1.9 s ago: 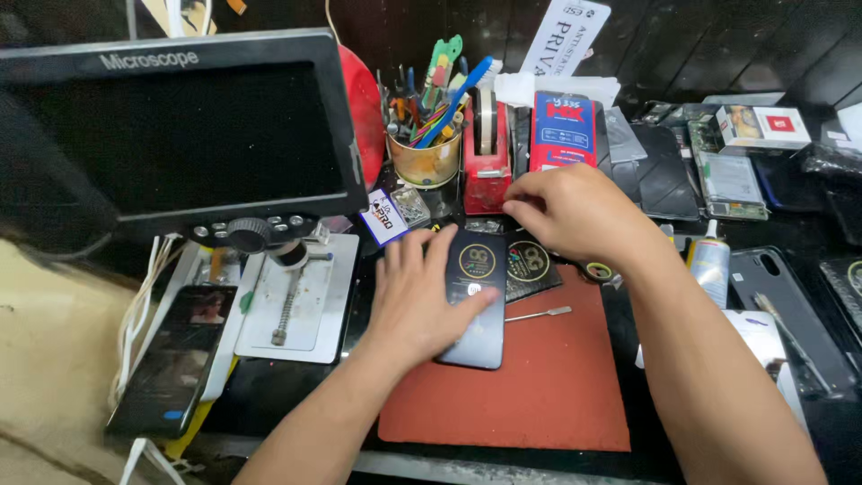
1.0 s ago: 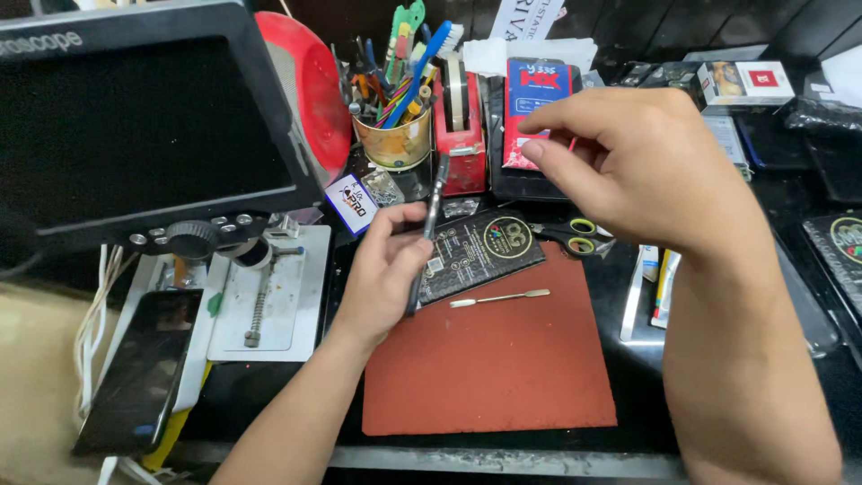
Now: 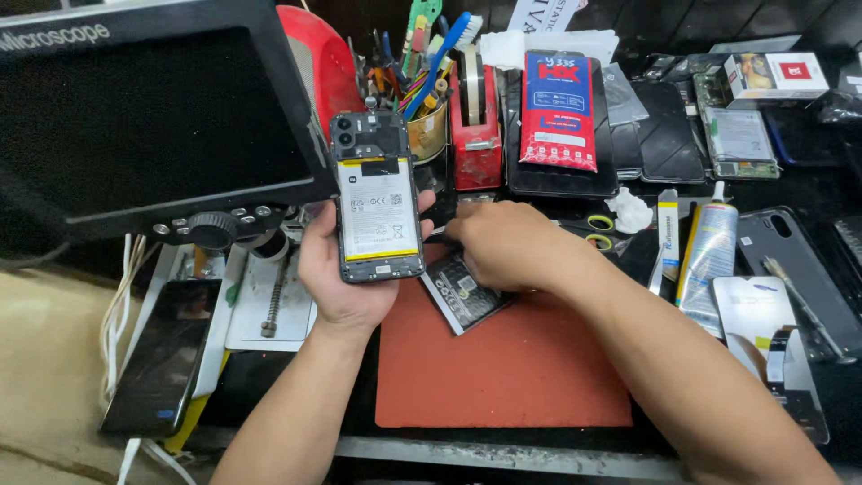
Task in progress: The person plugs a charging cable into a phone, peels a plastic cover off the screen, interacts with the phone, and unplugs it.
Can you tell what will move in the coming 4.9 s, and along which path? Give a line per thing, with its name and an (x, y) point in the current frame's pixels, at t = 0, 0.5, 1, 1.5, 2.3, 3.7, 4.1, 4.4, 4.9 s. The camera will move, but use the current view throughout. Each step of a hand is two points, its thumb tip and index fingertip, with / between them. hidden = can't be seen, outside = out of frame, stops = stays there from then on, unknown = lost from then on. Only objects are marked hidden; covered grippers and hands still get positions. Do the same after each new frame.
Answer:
black smartphone with printed screen film: (376, 197) (396, 201) (389, 191) (389, 188) (402, 194) (434, 211) (421, 185) (426, 181) (454, 172)
black OG screen protector package: (471, 287) (487, 295) (483, 300) (482, 295) (487, 296) (505, 280) stops
left hand: (334, 207)/(354, 170) (359, 206)/(369, 169) (355, 203)/(354, 174) (358, 201)/(365, 165) (358, 206)/(376, 169) (398, 232)/(434, 183) (447, 237)/(406, 162) (465, 244)/(370, 162) (414, 225)/(421, 186)
right hand: (471, 247)/(457, 243) (453, 234)/(449, 233) (456, 228)/(451, 228) (462, 239)/(458, 238) (467, 243)/(462, 229) (475, 151)/(470, 118) (432, 210)/(435, 201) (445, 202)/(471, 224) (479, 169)/(462, 181)

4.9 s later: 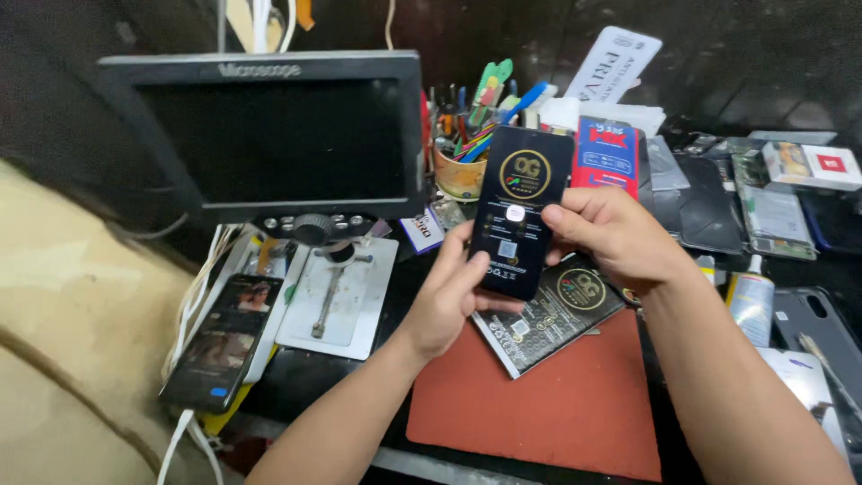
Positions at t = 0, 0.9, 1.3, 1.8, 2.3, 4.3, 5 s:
black smartphone with printed screen film: (519, 213) (475, 241) (482, 257) (498, 251) (498, 253) hidden hidden
white charging cable with LED plug: hidden hidden hidden (240, 463) outside outside (184, 474)
left hand: (478, 254)/(485, 221) (490, 313)/(432, 213) (509, 393)/(480, 363) (262, 484)/(252, 474) outside outside outside/(166, 472)
right hand: (542, 213)/(523, 221) (471, 247)/(465, 198) (480, 225)/(461, 202) (506, 225)/(482, 205) (506, 231)/(479, 212) unknown

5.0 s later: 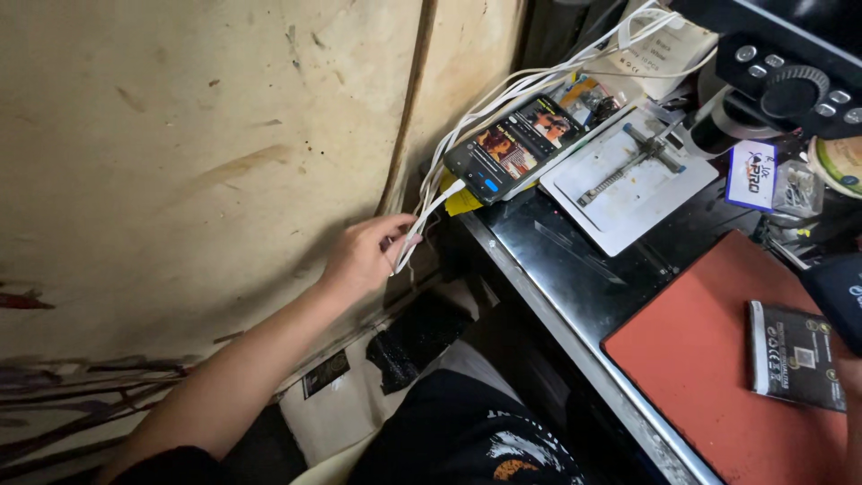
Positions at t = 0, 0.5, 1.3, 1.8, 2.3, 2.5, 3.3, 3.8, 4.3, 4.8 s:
white charging cable with LED plug: (411, 232) (385, 147) (397, 117) (489, 254) (420, 236) (420, 236) (426, 181) (426, 113) (423, 77) (424, 66)
left hand: (413, 238)/(416, 221) (369, 176)/(370, 175) (386, 143)/(402, 82) (484, 255)/(513, 236) (396, 189)/(404, 170) (419, 182)/(430, 181) (419, 177)/(431, 196) (423, 129)/(432, 146) (429, 127)/(406, 115) (405, 94)/(385, 73)

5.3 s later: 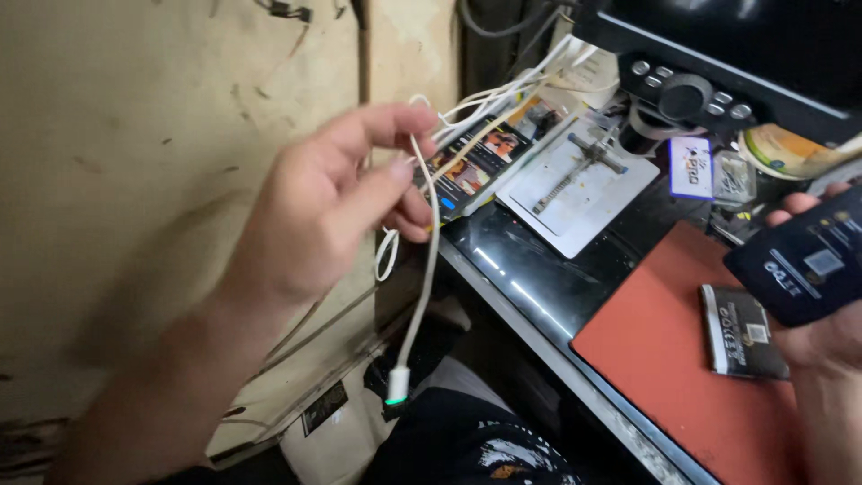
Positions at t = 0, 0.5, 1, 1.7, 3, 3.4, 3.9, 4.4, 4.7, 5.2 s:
black smartphone with printed screen film: (808, 256) (807, 253) (799, 254) (834, 244) outside outside outside outside outside outside
white charging cable with LED plug: (427, 182) (420, 238) (431, 217) (431, 217) (375, 240) (460, 258) (507, 253) (516, 255) stops
flat white charging cable: (385, 253) (385, 253) (400, 160) (392, 178) (385, 151) stops
left hand: (400, 172)/(439, 134) (422, 280)/(437, 269) (400, 165)/(394, 128) (397, 159)/(398, 182) (425, 335)/(419, 331) (613, 421)/(621, 420) (737, 309)/(749, 285) (756, 306)/(745, 287) (766, 303)/(749, 283) (769, 297)/(758, 278)
right hand: outside/(832, 190) outside/(825, 189) outside/(824, 185) outside/(832, 196) outside outside outside outside outside outside

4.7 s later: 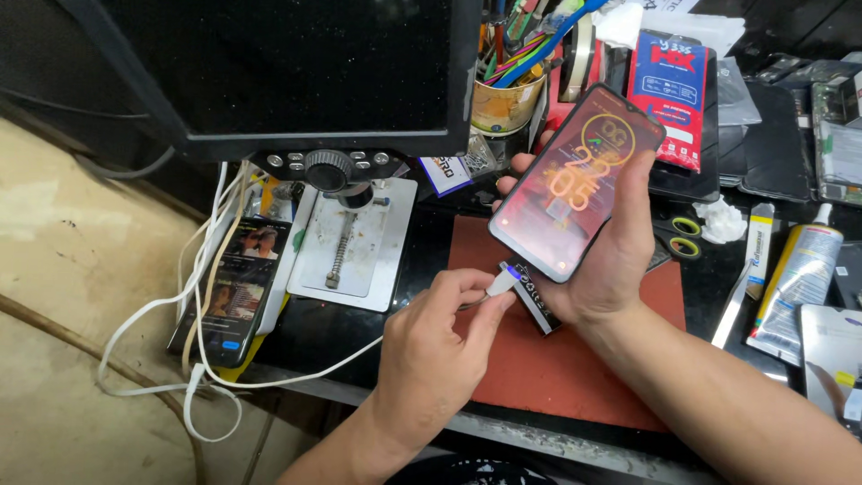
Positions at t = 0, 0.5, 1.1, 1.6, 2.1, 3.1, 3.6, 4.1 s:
black smartphone with printed screen film: (576, 182) (565, 188) (551, 193) (556, 190) (576, 173) (612, 164) (500, 261) (441, 276)
white charging cable with LED plug: (296, 379) (299, 373) (302, 374) (302, 358) (296, 359) (301, 360) (280, 389) (264, 400)
left hand: (508, 299)/(487, 289) (506, 294)/(489, 283) (504, 294)/(487, 285) (489, 289)/(502, 299) (489, 294)/(498, 300) (499, 300)/(511, 306) (395, 279)/(501, 270) (378, 302)/(470, 280)
right hand: (651, 160)/(548, 146) (636, 164)/(547, 148) (615, 163)/(538, 125) (618, 170)/(539, 143) (598, 184)/(545, 142) (596, 245)/(543, 136) (502, 330)/(454, 247) (473, 257)/(462, 278)

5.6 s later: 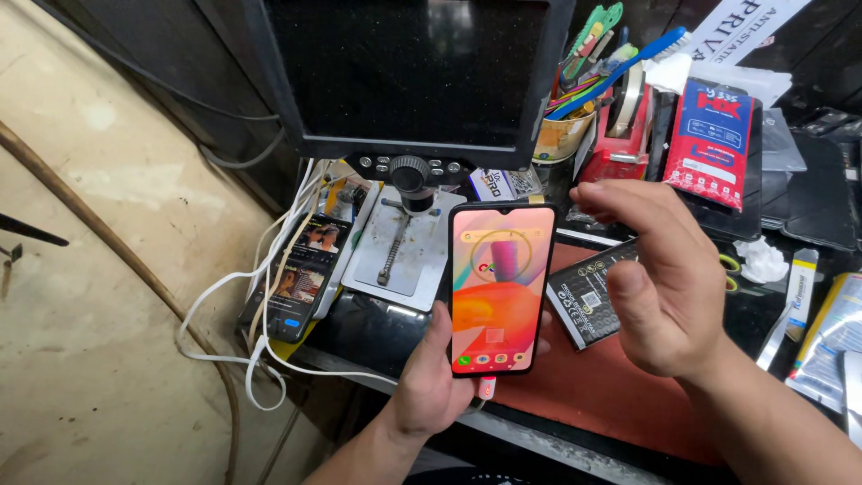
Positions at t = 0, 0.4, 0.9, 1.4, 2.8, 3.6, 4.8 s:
black smartphone with printed screen film: (498, 288) (503, 286) (513, 274) (519, 275) (526, 281) (544, 304) (558, 320)
white charging cable with LED plug: (330, 373) (335, 373) (354, 364) (355, 367) (353, 368) (378, 366) (372, 370)
left hand: (440, 304)/(524, 295) (447, 299)/(529, 294) (462, 284)/(531, 279) (468, 284)/(542, 289) (472, 292)/(544, 287) (495, 298)/(575, 331) (502, 315)/(582, 338)
right hand: (623, 270)/(586, 193) (690, 272)/(728, 160) (562, 372)/(563, 325) (532, 413)/(519, 365) (530, 412)/(522, 354) (607, 323)/(593, 332) (606, 326)/(604, 345)

